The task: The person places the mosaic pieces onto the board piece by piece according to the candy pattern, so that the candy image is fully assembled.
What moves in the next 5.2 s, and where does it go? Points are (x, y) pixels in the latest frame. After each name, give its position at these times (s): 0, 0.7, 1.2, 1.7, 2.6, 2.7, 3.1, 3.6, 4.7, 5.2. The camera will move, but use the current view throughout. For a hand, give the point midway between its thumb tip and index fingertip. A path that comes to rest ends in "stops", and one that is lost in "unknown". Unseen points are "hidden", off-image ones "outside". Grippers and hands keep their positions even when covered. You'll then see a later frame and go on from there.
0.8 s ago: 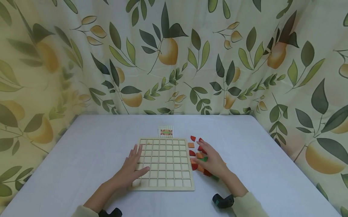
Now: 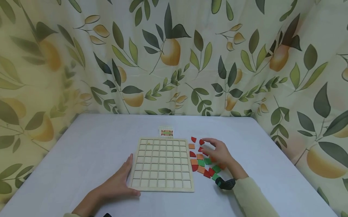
red quarter-circle mosaic tile: (201, 142) (201, 142) (201, 142) (201, 142) (199, 143) (198, 144) (195, 146) (191, 148) (184, 154) (184, 154)
right hand: (207, 144) (209, 139) (207, 140) (207, 140) (206, 142) (205, 142) (202, 144) (197, 147) (191, 154) (190, 154)

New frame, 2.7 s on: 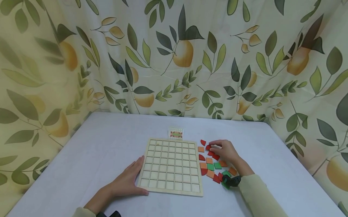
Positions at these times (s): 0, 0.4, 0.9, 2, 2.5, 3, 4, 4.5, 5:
red quarter-circle mosaic tile: (208, 147) (205, 149) (200, 151) (194, 157) stops
right hand: (216, 146) (212, 147) (207, 151) (200, 157) (200, 157) (200, 157) (200, 157) (204, 151) (206, 148)

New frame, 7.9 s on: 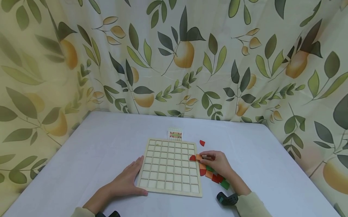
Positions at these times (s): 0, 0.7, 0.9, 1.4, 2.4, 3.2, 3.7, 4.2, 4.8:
orange square mosaic tile: (198, 157) (195, 161) (194, 162) stops
right hand: (205, 157) (202, 160) (201, 161) (199, 163) (199, 164) (199, 164) (200, 162) (206, 157) (205, 157)

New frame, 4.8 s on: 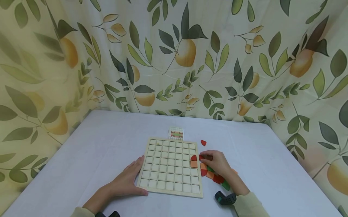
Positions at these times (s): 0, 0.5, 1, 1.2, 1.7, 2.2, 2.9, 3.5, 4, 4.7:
red quarter-circle mosaic tile: (201, 157) (201, 157) (199, 163) (197, 167) (196, 173) stops
right hand: (206, 157) (206, 156) (204, 163) (202, 167) (201, 174) (199, 174) (200, 173) (201, 173) (200, 172) (198, 174)

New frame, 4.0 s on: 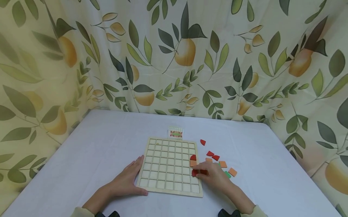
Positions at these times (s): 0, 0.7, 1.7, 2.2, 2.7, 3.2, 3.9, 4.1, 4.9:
right hand: (200, 172) (198, 173) (200, 172) (200, 171) (200, 171) (200, 171) (200, 170) (202, 165) (205, 150)

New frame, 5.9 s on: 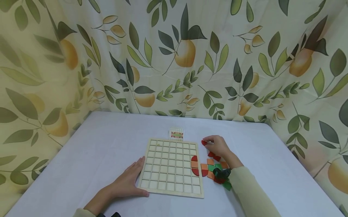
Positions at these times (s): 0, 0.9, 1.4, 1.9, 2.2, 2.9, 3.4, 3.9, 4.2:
red quarter-circle mosaic tile: (204, 143) (204, 145) (203, 146) (203, 147) (203, 148) (198, 151) (192, 154) (187, 155) (186, 156)
right hand: (210, 143) (208, 145) (208, 145) (209, 146) (209, 148) (204, 152) (198, 155) (192, 156) (193, 155)

